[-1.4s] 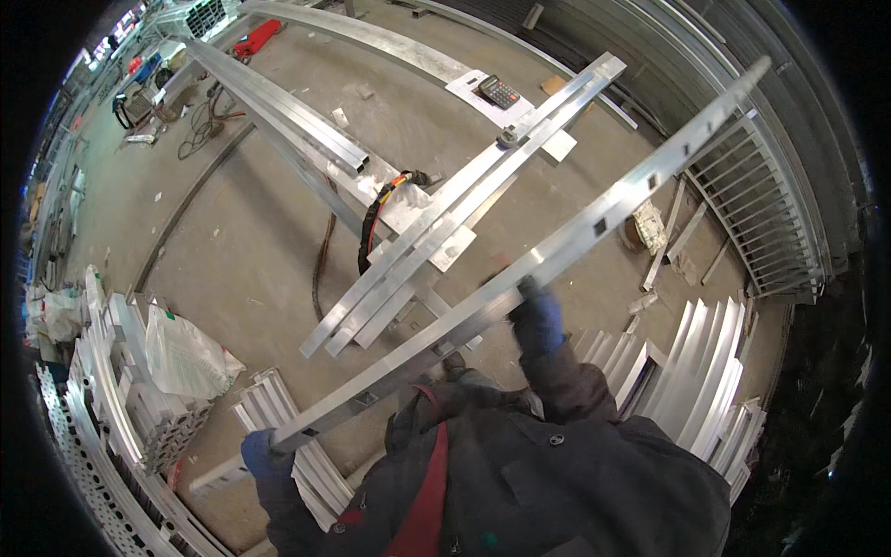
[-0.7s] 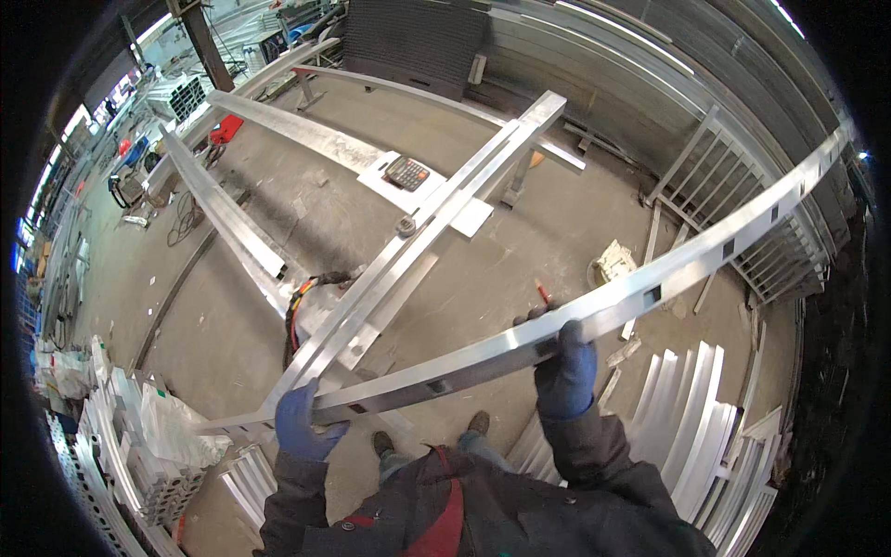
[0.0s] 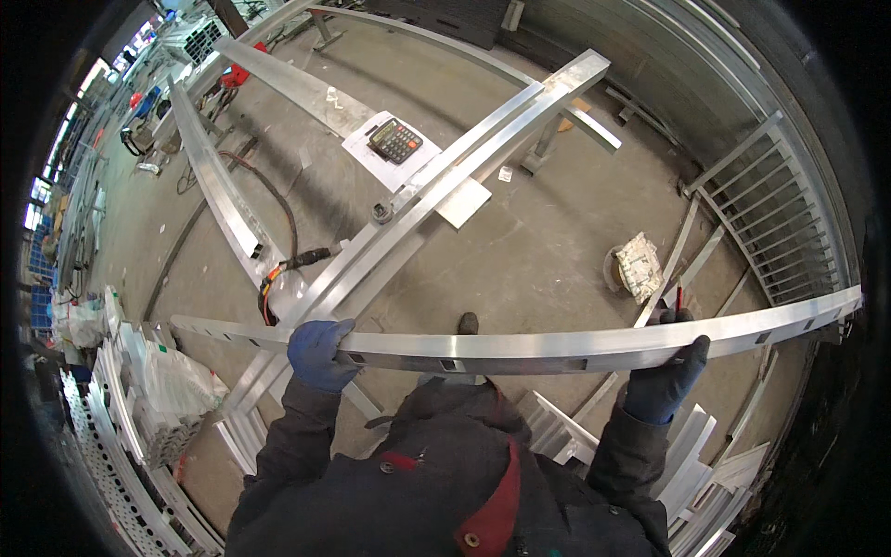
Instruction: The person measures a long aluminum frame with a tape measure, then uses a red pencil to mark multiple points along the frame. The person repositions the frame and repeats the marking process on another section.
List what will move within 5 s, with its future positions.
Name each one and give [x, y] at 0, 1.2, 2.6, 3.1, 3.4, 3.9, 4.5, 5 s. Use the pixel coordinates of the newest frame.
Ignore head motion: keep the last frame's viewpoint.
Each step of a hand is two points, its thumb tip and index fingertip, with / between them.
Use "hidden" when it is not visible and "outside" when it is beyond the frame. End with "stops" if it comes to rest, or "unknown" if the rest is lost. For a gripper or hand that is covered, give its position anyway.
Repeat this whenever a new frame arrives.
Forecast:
long aluminum tube with square holes: [466, 354] [676, 60] outside outside outside [715, 7] [709, 2] outside
red pencil: [679, 298] [731, 89] [795, 102] [768, 67] [752, 56] hidden hidden hidden
left hand: [362, 346]/[350, 322] [570, 56]/[552, 33] [695, 0]/outside outside outside [680, 23]/[684, 20] [680, 26]/[680, 21] [667, 56]/[661, 58]
right hand: [707, 341]/[683, 309] [742, 98]/[733, 97] [796, 104]/[799, 110] [770, 69]/[770, 71] [757, 59]/[755, 58] [726, 60]/[731, 62] [727, 60]/[724, 62] [694, 68]/[692, 69]

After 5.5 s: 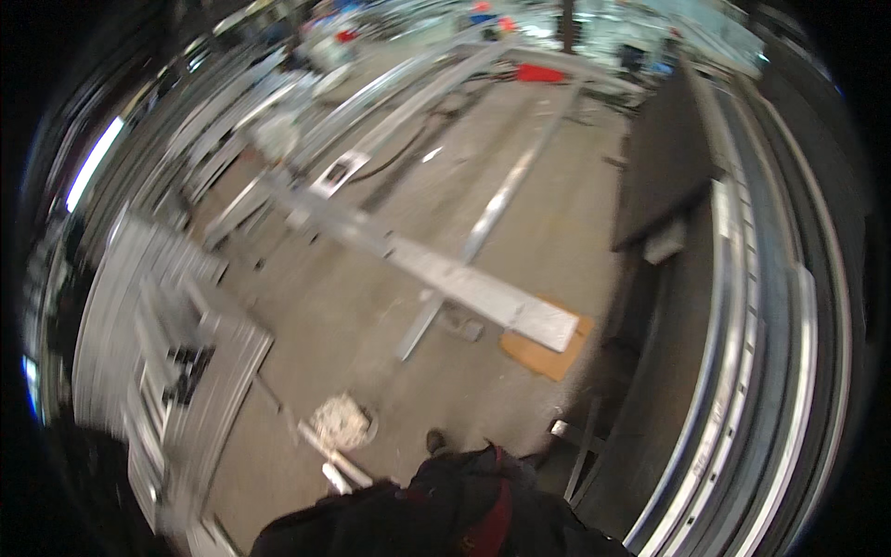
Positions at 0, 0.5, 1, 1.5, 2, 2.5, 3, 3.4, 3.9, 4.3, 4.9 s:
red pencil: hidden hidden hidden [364, 281] [394, 244] [399, 248] [408, 264] [416, 271] hidden hidden hidden
blue tape measure: hidden hidden [294, 183] [294, 183] [294, 183] [294, 183] [294, 183] [294, 183] [295, 185] [295, 188] [306, 205]
plain aluminum tube: [317, 220] [317, 220] [317, 220] [317, 220] [317, 220] [317, 220] [317, 220] [317, 220] [317, 220] [312, 229] [305, 200]
left hand: [385, 461]/[377, 445] [349, 391]/[349, 373] [275, 338]/[280, 335] [273, 275]/[278, 273] [285, 241]/[290, 241] [293, 226]/[297, 230] [290, 225]/[294, 229] [294, 225]/[297, 229] [298, 192]/[296, 178] [297, 192]/[299, 188] [303, 212]/[310, 214]
right hand: [571, 486]/[570, 488] [488, 427]/[492, 432] [392, 321]/[398, 328] [359, 283]/[362, 285] [378, 258]/[394, 241] [388, 260]/[395, 248] [402, 264]/[405, 267] [396, 279]/[415, 271] [370, 275]/[388, 275] [395, 275]/[414, 282] [321, 220]/[341, 211]

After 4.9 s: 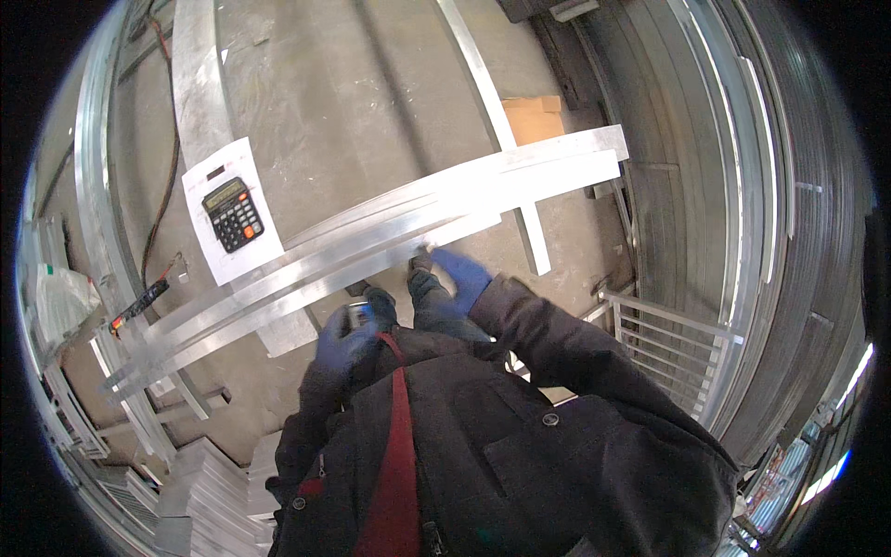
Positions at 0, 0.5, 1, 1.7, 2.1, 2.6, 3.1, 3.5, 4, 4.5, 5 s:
red pencil: hidden hidden [548, 157] hidden hidden hidden hidden [210, 411] [190, 448] [176, 478] [166, 504]
blue tape measure: [358, 315] [488, 240] [540, 176] stops
plain aluminum tube: [285, 306] [285, 306] [285, 306] [257, 314] [239, 288] [224, 279] [261, 280] stops
plain aluminum tube: [276, 281] [276, 281] [276, 281] [251, 284] [232, 262] [217, 266] [254, 266] stops
left hand: [367, 325]/[360, 310] [504, 255]/[479, 238] [417, 312]/[403, 308] [373, 382]/[364, 372] [323, 441]/[310, 431] [328, 458]/[327, 449] [287, 475]/[285, 469] [227, 521]/[224, 515] outside outside outside
right hand: [434, 292]/[432, 245] [491, 257]/[491, 218] [539, 179]/[540, 156] [462, 230]/[460, 186] [380, 248]/[361, 215] [356, 259]/[335, 227] [289, 371]/[263, 356] [228, 424]/[216, 412] [164, 458]/[157, 451] [191, 470]/[184, 460] [174, 514]/[172, 504]

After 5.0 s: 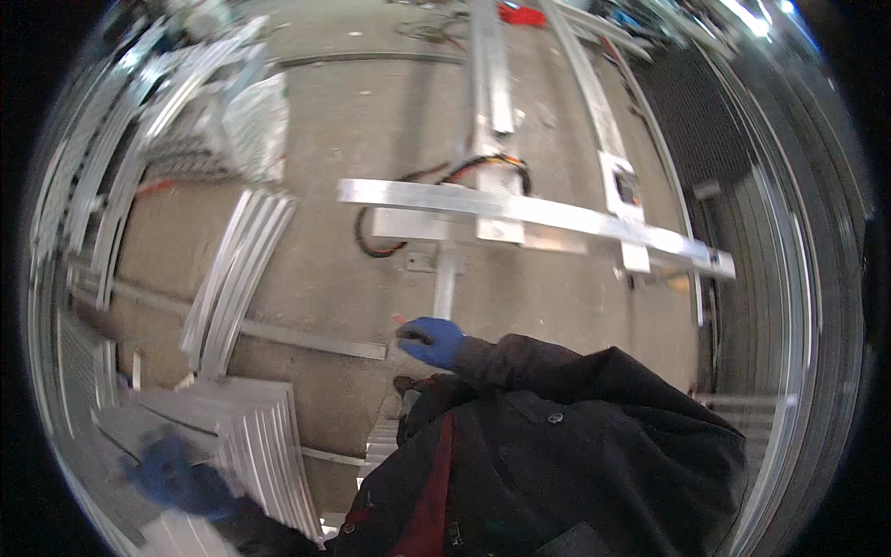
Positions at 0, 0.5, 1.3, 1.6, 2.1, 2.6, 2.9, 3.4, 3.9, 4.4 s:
red pencil: [401, 322] [592, 285] [672, 241] hidden hidden hidden hidden hidden hidden hidden
metal triangle square: [156, 439] [623, 283] [686, 215] [677, 207] [694, 290] [668, 280] [675, 274] [687, 266] stops
plain aluminum tube: [578, 223] [578, 223] [578, 223] [578, 223] [578, 223] [658, 243] [664, 241] [671, 241] [673, 241] [681, 240]
plain aluminum tube: [581, 213] [581, 213] [581, 213] [581, 213] [581, 213] [655, 235] [662, 235] [669, 235] [671, 235] [679, 235]
left hand: [165, 444]/[154, 433] [632, 315]/[640, 306] [685, 223]/[684, 228] [682, 227]/[679, 225] [697, 287]/[690, 289] [667, 270]/[662, 277] [669, 257]/[668, 266] [678, 253]/[681, 256] stops
right hand: [405, 344]/[405, 334] [601, 286]/[589, 287] [678, 245]/[668, 246] [692, 279]/[686, 278] [705, 260]/[699, 262] [702, 250]/[695, 253] [704, 248]/[698, 251] [702, 253]/[696, 251] stops

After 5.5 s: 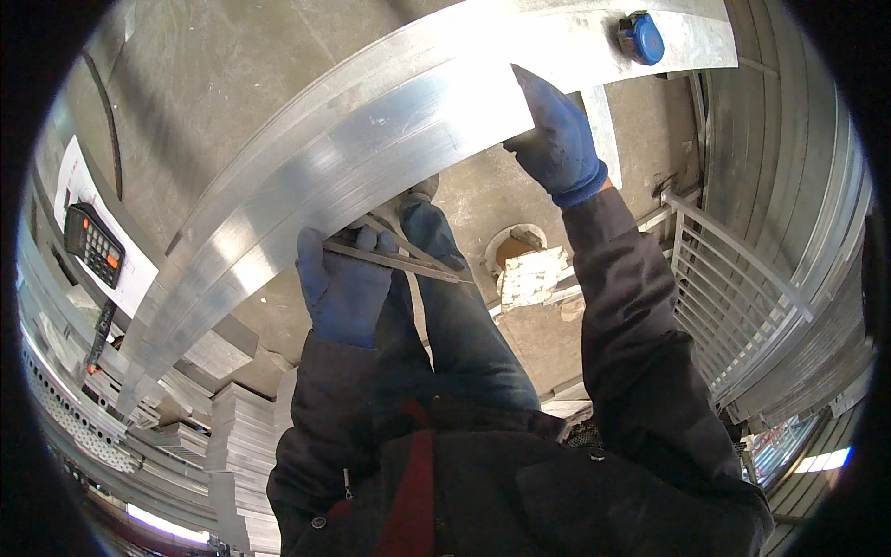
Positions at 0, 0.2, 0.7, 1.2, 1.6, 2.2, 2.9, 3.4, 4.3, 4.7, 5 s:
red pencil: hidden hidden hidden hidden hidden [631, 115] [563, 90] [592, 115] [428, 390] [458, 369] [488, 378]
metal triangle square: [394, 251] [392, 251] [391, 252] [391, 250] [394, 251] [392, 260] [395, 263] [391, 262] [357, 369] [391, 386] [448, 357]
plain aluminum tube: [239, 274] [238, 275] [241, 274] [240, 273] [243, 271] [239, 280] [239, 278] [235, 279] [220, 295] stops
plain aluminum tube: [220, 252] [218, 253] [222, 252] [221, 251] [224, 250] [221, 262] [221, 261] [218, 261] [202, 274] stops
left hand: [293, 241]/[326, 210] [293, 240]/[328, 210] [293, 239]/[330, 212] [293, 239]/[326, 212] [293, 238]/[329, 208] [304, 239]/[340, 214] [305, 237]/[336, 215] [300, 237]/[332, 214] [417, 418]/[399, 391] [350, 444]/[325, 413] [188, 355]/[136, 329]
right hand: [494, 119]/[490, 67] [489, 124]/[489, 68] [491, 117]/[488, 66] [482, 131]/[489, 67] [491, 113]/[486, 67] [582, 86]/[565, 50] [533, 83]/[508, 67] [570, 107]/[548, 84] [420, 406]/[413, 378] [460, 388]/[458, 373] [492, 396]/[491, 378]

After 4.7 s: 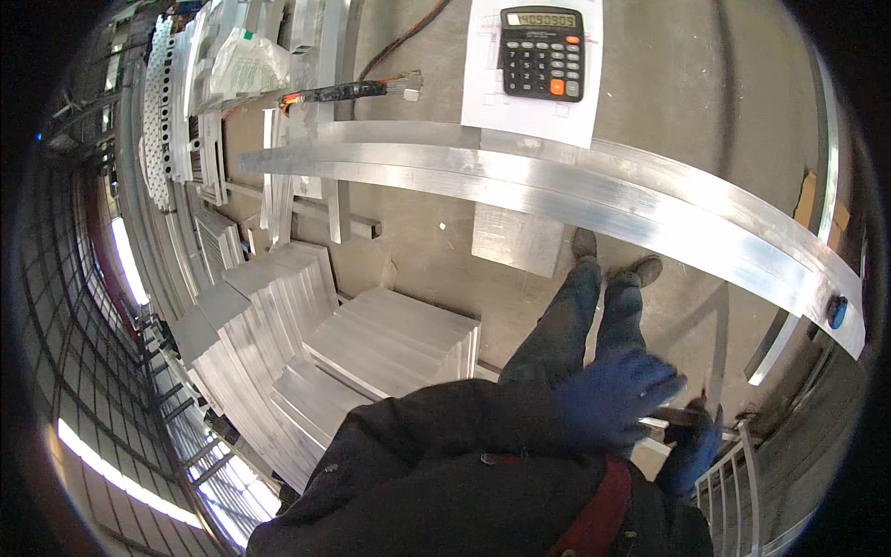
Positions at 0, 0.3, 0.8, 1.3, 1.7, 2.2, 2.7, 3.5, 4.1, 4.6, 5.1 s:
red pencil: [703, 402] [692, 423] [685, 414] [714, 435] [741, 375] [761, 303] hidden hidden hidden hidden hidden
metal triangle square: [689, 383] [678, 396] [669, 379] [706, 400] [744, 284] [738, 256] [750, 253] stops
plain aluminum tube: [529, 201] [529, 199] [533, 200] [525, 193] [552, 206] stops
left hand: [644, 402]/[660, 368] [479, 209]/[480, 138] [469, 188]/[474, 147] [446, 188]/[456, 136] [597, 336]/[599, 326] [720, 293]/[723, 309] [740, 288]/[742, 300] [737, 292]/[738, 293] [746, 298]/[744, 299] stops
right hand: [699, 414]/[694, 406] [690, 435]/[687, 426] [683, 420]/[681, 410] [706, 448]/[698, 437] [755, 331]/[744, 317] [759, 314]/[750, 309] [770, 307]/[760, 305] stops

